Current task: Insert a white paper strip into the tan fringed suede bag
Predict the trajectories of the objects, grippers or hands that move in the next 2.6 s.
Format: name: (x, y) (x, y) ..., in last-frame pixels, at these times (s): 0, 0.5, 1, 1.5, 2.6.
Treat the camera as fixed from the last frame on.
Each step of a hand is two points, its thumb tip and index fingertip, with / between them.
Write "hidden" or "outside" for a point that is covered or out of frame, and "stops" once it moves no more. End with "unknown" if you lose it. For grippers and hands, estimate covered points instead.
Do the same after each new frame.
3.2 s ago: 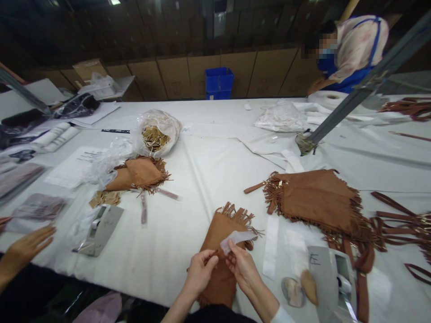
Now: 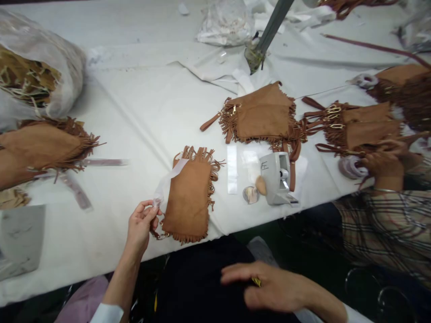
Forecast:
tan fringed suede bag: (188, 199) (189, 195) (193, 207) (197, 219) (190, 246)
thin white paper strip: (167, 183) (183, 181) hidden hidden (196, 248)
left hand: (158, 206)/(153, 203) (170, 205)/(170, 204) unknown
right hand: (246, 303)/(226, 282) (212, 207)/(208, 216) unknown

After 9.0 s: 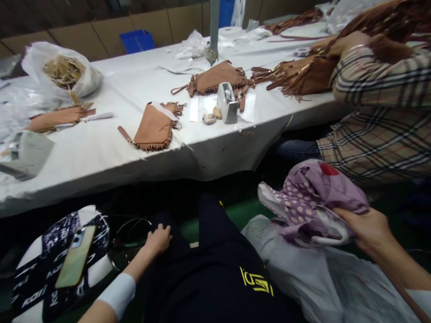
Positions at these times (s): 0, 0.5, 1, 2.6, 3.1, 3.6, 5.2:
purple polka-dot apron: (315, 203) (320, 228) (294, 217) (197, 206) (172, 213) (180, 221) (120, 168)
left hand: (185, 232)/(182, 226) (228, 211)/(224, 204) (192, 219)/(193, 212) (156, 189)/(158, 203) (101, 196)/(110, 188) (159, 231)/(160, 219) outside
right hand: (325, 208)/(333, 205) (328, 229)/(335, 224) (298, 220)/(305, 216) (219, 190)/(216, 192) (212, 204)/(206, 208) (211, 208)/(209, 211) (244, 120)/(239, 131)

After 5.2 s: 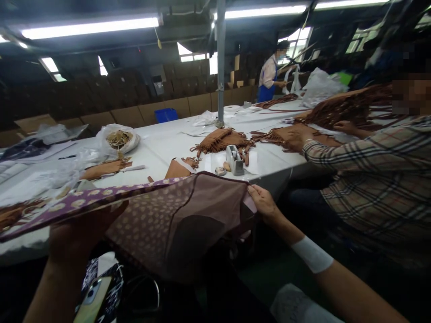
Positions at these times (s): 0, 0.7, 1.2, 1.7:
purple polka-dot apron: (172, 220) (173, 217) (158, 237) (150, 241)
left hand: (78, 200)/(92, 188) (195, 236)/(185, 219) unknown
right hand: (247, 186)/(244, 192) (132, 178)/(131, 181) (111, 191)/(124, 189) (175, 190)/(176, 192)

